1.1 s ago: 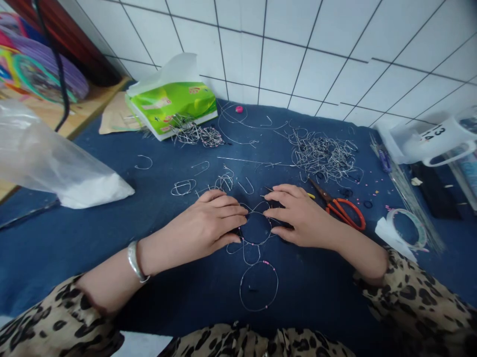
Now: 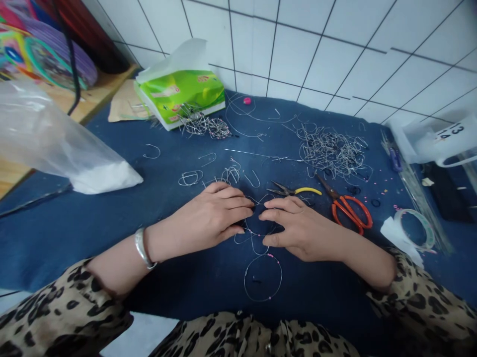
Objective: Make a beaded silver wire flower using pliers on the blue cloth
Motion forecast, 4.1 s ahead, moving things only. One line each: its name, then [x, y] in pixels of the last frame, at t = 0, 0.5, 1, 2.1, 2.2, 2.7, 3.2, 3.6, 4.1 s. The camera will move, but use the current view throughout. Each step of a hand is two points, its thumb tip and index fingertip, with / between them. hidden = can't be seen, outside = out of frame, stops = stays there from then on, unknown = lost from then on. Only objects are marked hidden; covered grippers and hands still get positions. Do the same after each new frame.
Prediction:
left hand: [245, 229]/[258, 215] [237, 211]/[251, 204] [248, 234]/[265, 234] [248, 237]/[265, 235] [247, 237]/[266, 235] [248, 237]/[266, 234] [241, 230]/[261, 233] [230, 220]/[244, 225] [231, 223]/[235, 226]
right hand: [283, 239]/[266, 245] [290, 209]/[272, 206] [288, 207]/[274, 208] [276, 203]/[260, 202] [276, 203]/[262, 203] [279, 206]/[275, 212] [283, 207]/[278, 214] [272, 207]/[255, 208] [277, 206]/[261, 205]

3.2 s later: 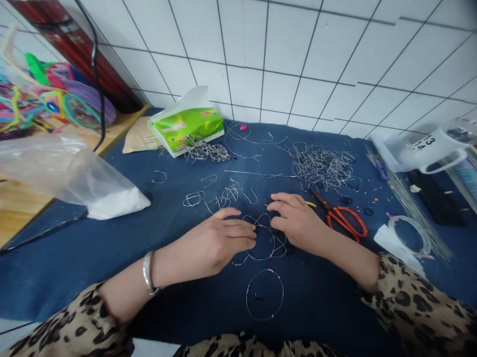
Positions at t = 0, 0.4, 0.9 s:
left hand: [240, 244]/[259, 246] [231, 235]/[244, 240] [231, 239]/[235, 241]
right hand: [279, 220]/[275, 227] [269, 221]/[253, 223] [273, 220]/[259, 220]

